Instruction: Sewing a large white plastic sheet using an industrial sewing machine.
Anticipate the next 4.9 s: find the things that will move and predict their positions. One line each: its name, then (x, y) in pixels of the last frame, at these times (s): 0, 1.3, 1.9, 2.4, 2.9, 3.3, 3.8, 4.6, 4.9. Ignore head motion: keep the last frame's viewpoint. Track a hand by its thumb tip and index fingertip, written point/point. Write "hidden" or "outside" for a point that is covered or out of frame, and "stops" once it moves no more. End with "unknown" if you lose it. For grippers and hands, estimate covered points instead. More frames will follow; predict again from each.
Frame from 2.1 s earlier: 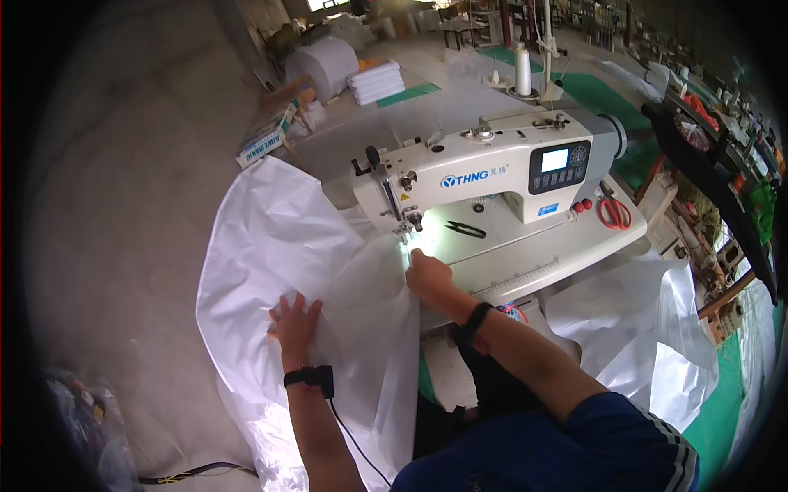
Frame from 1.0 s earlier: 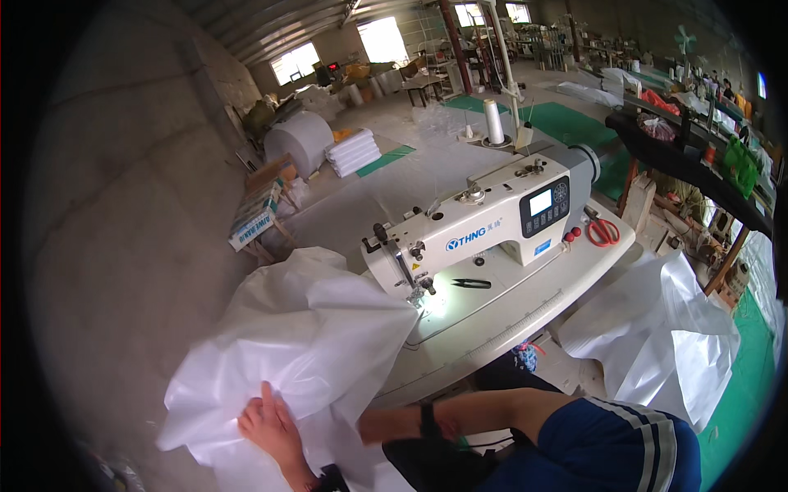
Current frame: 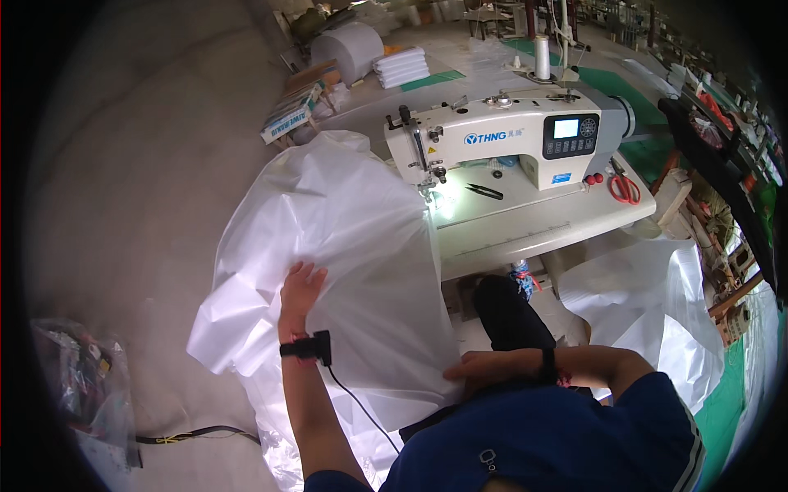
large white plastic sheet: (326, 283) (330, 277) (334, 269) (339, 301) (346, 318) (336, 318) (338, 315) stops
left hand: (323, 274)/(312, 264) (290, 308)/(295, 288) (324, 314)/(328, 303) (398, 383)/(402, 371) (422, 369)/(424, 365) (420, 346)/(413, 350) (426, 344)/(416, 346) (442, 364)/(430, 358) (434, 372)/(422, 370)
right hand: (449, 374)/(454, 385) (390, 270)/(389, 262) (385, 319)/(378, 322) (414, 400)/(414, 402) (424, 445)/(429, 443) (459, 364)/(468, 356) (387, 400)/(381, 395) (433, 444)/(436, 438) (450, 440)/(445, 440)

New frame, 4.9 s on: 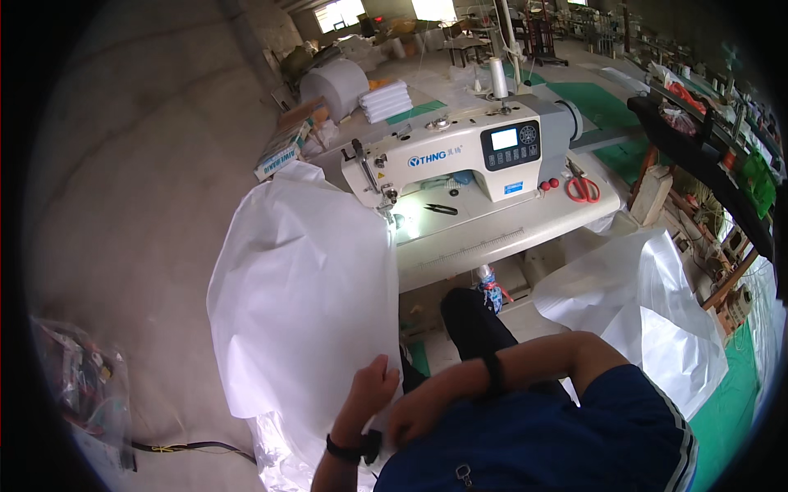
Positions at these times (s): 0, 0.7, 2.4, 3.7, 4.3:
large white plastic sheet: (305, 314) (310, 297) (312, 271) (318, 293) (318, 296)
left hand: (398, 372)/(388, 371) (404, 367)/(399, 369) (311, 298)/(302, 286) (365, 308)/(362, 306) (385, 310)/(385, 311)
right hand: (411, 436)/(408, 438) (399, 273)/(403, 258) (406, 301)/(405, 308) (439, 336)/(450, 332) (401, 324)/(403, 326)

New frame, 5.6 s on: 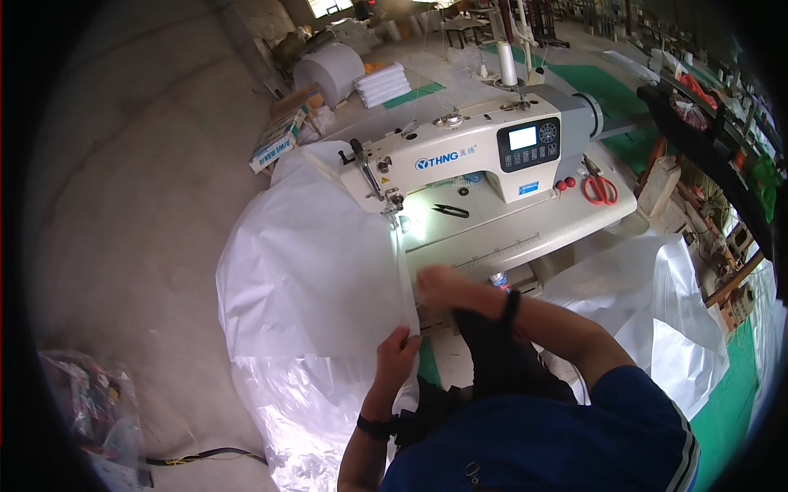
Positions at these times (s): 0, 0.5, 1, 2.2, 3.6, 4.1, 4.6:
large white plastic sheet: (315, 307) (312, 299) (318, 283) (307, 281) (325, 293) (312, 299) (321, 301)
left hand: (421, 334)/(414, 338) (417, 323)/(413, 324) (376, 308)/(368, 283) (312, 309)/(296, 296) (345, 293)/(335, 286) (337, 285)/(338, 286) (271, 315)/(262, 304)
right hand: (425, 299)/(426, 294) (408, 270)/(411, 252) (419, 296)/(420, 270) (401, 340)/(411, 334) (436, 349)/(449, 360) (395, 240)/(394, 247) (452, 339)/(450, 342)

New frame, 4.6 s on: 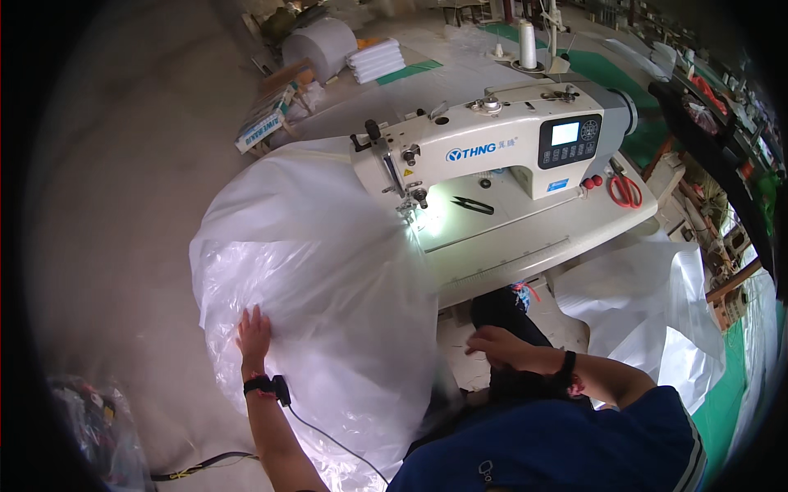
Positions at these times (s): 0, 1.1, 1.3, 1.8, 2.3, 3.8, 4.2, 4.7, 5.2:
large white plastic sheet: (320, 301) (326, 313) (334, 298) (326, 315) (317, 312) (320, 309) (319, 356) (307, 368) (321, 325)
left hand: (266, 320)/(255, 308) (326, 313)/(310, 297) (362, 318)/(350, 307) (450, 357)/(445, 356) (448, 363)/(441, 363) (333, 328)/(316, 312) (428, 420)/(414, 397) (350, 448)/(344, 444) (249, 340)/(244, 331)
right hand: (470, 346)/(465, 346) (468, 410)/(460, 411) (471, 370)/(470, 376) (429, 305)/(435, 304) (439, 308)/(440, 285) (468, 393)/(448, 393) (440, 404)/(439, 400) (437, 373)/(436, 372) (529, 313)/(529, 318)

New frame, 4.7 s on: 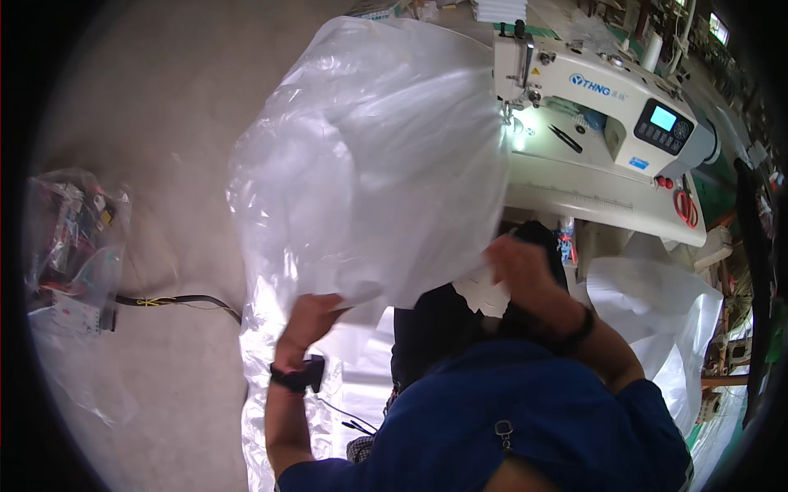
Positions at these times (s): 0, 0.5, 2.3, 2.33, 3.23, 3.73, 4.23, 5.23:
large white plastic sheet: (357, 203) (384, 176) (402, 160) (406, 155) (442, 175) (449, 177) (416, 164) (394, 122)
left hand: (349, 313)/(345, 308) (294, 174)/(294, 165) (436, 171)/(429, 162) (443, 178)/(438, 172) (489, 268)/(488, 260) (526, 309)/(527, 305) (423, 267)/(426, 253) (342, 195)/(348, 182)
right hand: (487, 257)/(486, 255) (575, 258)/(572, 264) (503, 305)/(495, 302) (505, 304)/(496, 300) (526, 275)/(511, 265) (542, 269)/(526, 268) (541, 291)/(540, 265) (503, 238)/(511, 206)

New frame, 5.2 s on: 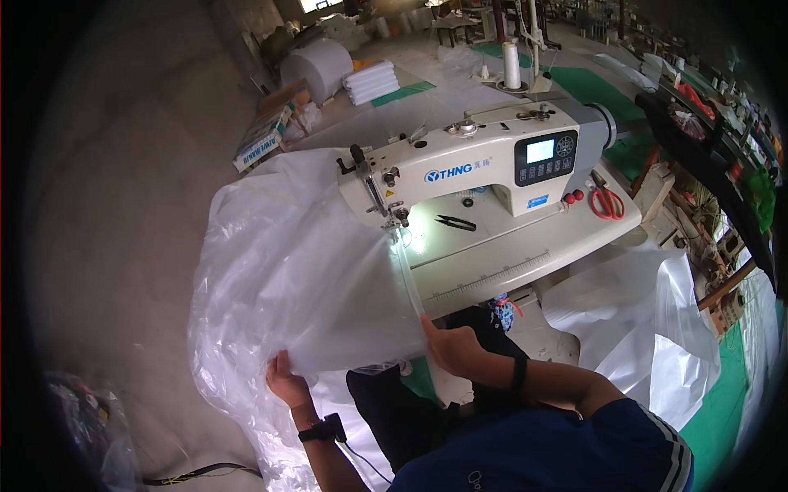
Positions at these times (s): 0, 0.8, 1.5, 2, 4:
large white plastic sheet: (295, 289) (277, 268) (279, 267) (271, 264) (283, 235)
left hand: (287, 364)/(286, 351) (279, 302)/(281, 295) (399, 278)/(399, 266) (386, 254)/(380, 251) (297, 274)/(295, 275)
right hand: (434, 347)/(428, 318) (410, 278)/(402, 256) (421, 263)/(405, 255) (399, 256)/(403, 259) (403, 247)/(404, 262)

